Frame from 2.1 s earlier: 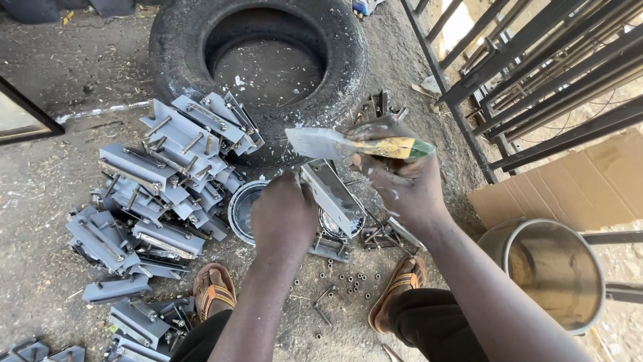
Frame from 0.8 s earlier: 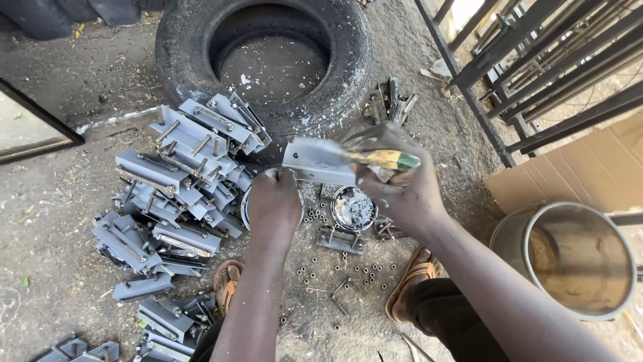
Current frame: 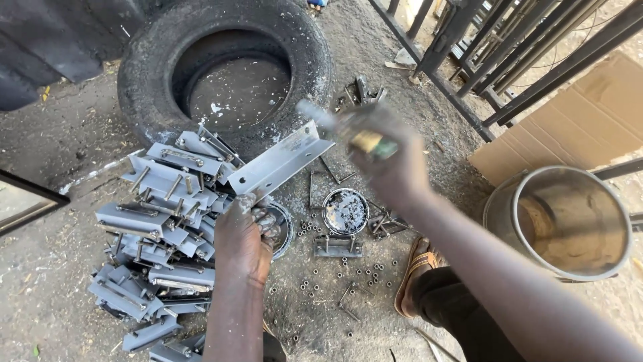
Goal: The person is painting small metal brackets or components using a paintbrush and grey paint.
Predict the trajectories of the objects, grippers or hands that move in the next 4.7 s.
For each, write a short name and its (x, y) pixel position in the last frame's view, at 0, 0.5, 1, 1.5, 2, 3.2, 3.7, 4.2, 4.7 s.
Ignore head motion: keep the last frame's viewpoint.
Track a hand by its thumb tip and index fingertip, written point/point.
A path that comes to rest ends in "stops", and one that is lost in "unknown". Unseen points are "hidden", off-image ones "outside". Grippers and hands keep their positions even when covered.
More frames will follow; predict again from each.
paintbrush with green-tipped wooden handle: (347, 129) (368, 109) (369, 113) (321, 157) (314, 156) (354, 141) (402, 123) (350, 125) (383, 121)
grey angle bracket with holes: (281, 163) (282, 160) (290, 167) (300, 170) (296, 173) (321, 188) (288, 176) (272, 169) (262, 158)
left hand: (260, 194)/(261, 198) (253, 190)/(259, 194) (261, 192)/(263, 200) (274, 196)/(274, 205) (277, 196)/(284, 198) (269, 216)/(281, 190) (252, 210)/(245, 187) (247, 199)/(257, 196) (234, 193)/(244, 192)
right hand: (347, 150)/(340, 134) (367, 130)/(365, 113) (376, 126)/(366, 110) (335, 168)/(322, 150) (323, 163)/(314, 150) (350, 153)/(347, 132) (396, 121)/(397, 124) (353, 125)/(350, 119) (388, 120)/(389, 119)

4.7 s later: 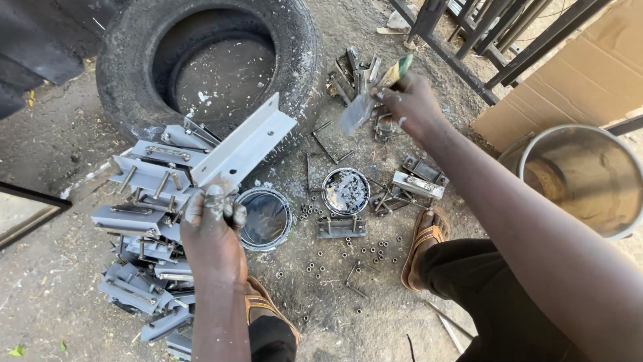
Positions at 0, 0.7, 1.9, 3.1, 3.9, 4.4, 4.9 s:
paintbrush with green-tipped wooden handle: (374, 95) (355, 181) stops
grey angle bracket with holes: (243, 148) (258, 163) (254, 150) (293, 237) (314, 176) (307, 154) (312, 151)
metal strip with two long bolts: hidden hidden hidden (364, 115) (356, 124) (343, 133) (344, 132)
left hand: (218, 187)/(228, 185) (239, 196)/(246, 188) (225, 187)/(237, 177) (293, 235)/(291, 238) (312, 215)/(310, 210) (314, 194)/(307, 192) (316, 193)/(309, 187)
right hand: (378, 94)/(380, 91) (357, 197)/(353, 197) (357, 173)/(354, 173) (365, 108)/(359, 125) (357, 115)/(348, 119) (349, 123)/(332, 121) (346, 123)/(333, 119)

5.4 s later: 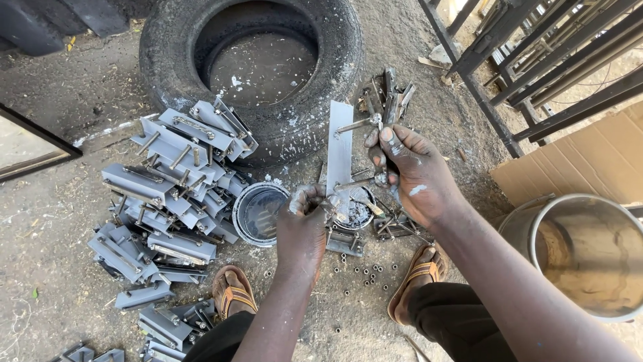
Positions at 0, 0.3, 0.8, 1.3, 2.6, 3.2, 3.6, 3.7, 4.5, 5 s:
grey angle bracket with holes: (340, 161) (348, 164) (350, 166) (352, 172) (318, 155) (328, 165) (326, 169) (327, 170) (320, 162) (316, 157)
metal strip with two long bolts: (379, 150) (377, 150) (374, 149) (365, 155) (337, 152) (339, 152) (331, 157) (331, 158) (349, 149) (352, 154)
left hand: (335, 200)/(330, 192) (343, 206)/(338, 200) (350, 205)/(344, 199) (354, 210)/(348, 205) (304, 212)/(299, 197) (339, 202)/(333, 198) (343, 200)/(336, 203) (348, 203)/(341, 208) (325, 215)/(331, 208) (333, 212)/(340, 198)
right hand: (385, 134)/(372, 138) (382, 131)/(362, 142) (391, 121)/(367, 135) (371, 130)/(353, 146) (347, 173)/(354, 164) (347, 162)/(347, 165) (341, 164)/(343, 169) (339, 165)/(342, 171) (362, 164)/(374, 159) (370, 179)/(379, 123)

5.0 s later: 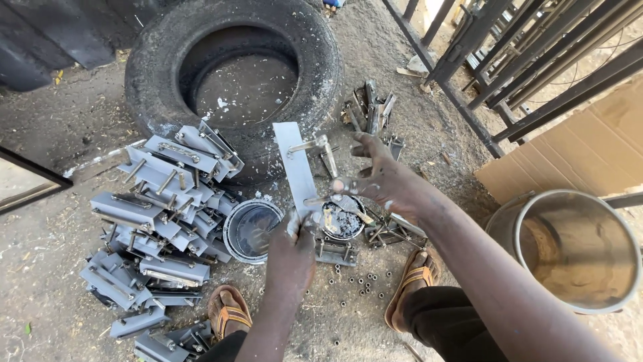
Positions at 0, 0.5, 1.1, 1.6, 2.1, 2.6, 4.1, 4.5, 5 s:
grey angle bracket with holes: (296, 171) (296, 168) (280, 177) (284, 165) (304, 152) (327, 169) (323, 167) (333, 178) (312, 156)
metal strip with two long bolts: (331, 166) (327, 167) (310, 163) (321, 156) (341, 173) (352, 199) (350, 198) (355, 198) (339, 154)
left hand: (316, 223)/(323, 209) (308, 231)/(294, 207) (300, 216)/(303, 206) (312, 219)/(307, 203) (295, 225)/(291, 198) (283, 230)/(288, 209) (289, 222)/(293, 207) (292, 232)/(298, 215) (287, 213)/(285, 191)
right hand: (346, 190)/(352, 136) (340, 184)/(353, 128) (320, 174)/(328, 140) (329, 177)/(317, 141) (351, 172)/(343, 109) (361, 194)/(352, 122) (355, 190)/(349, 120) (366, 178)/(354, 142) (347, 160)/(347, 165)

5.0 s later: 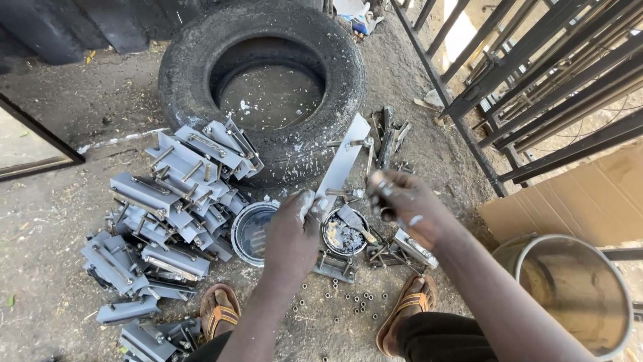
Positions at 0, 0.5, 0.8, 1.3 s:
grey angle bracket with holes: (341, 166) (344, 176) (341, 167) (357, 184)
metal strip with two long bolts: (367, 168) (352, 189) (349, 177) (363, 193)
left hand: (309, 217)/(309, 196) (310, 226)/(312, 203) (304, 218)/(307, 197) (315, 228)/(306, 199)
right hand: (375, 175)/(372, 180) (338, 214)/(334, 221) (369, 183)/(370, 177) (389, 175)/(395, 142)

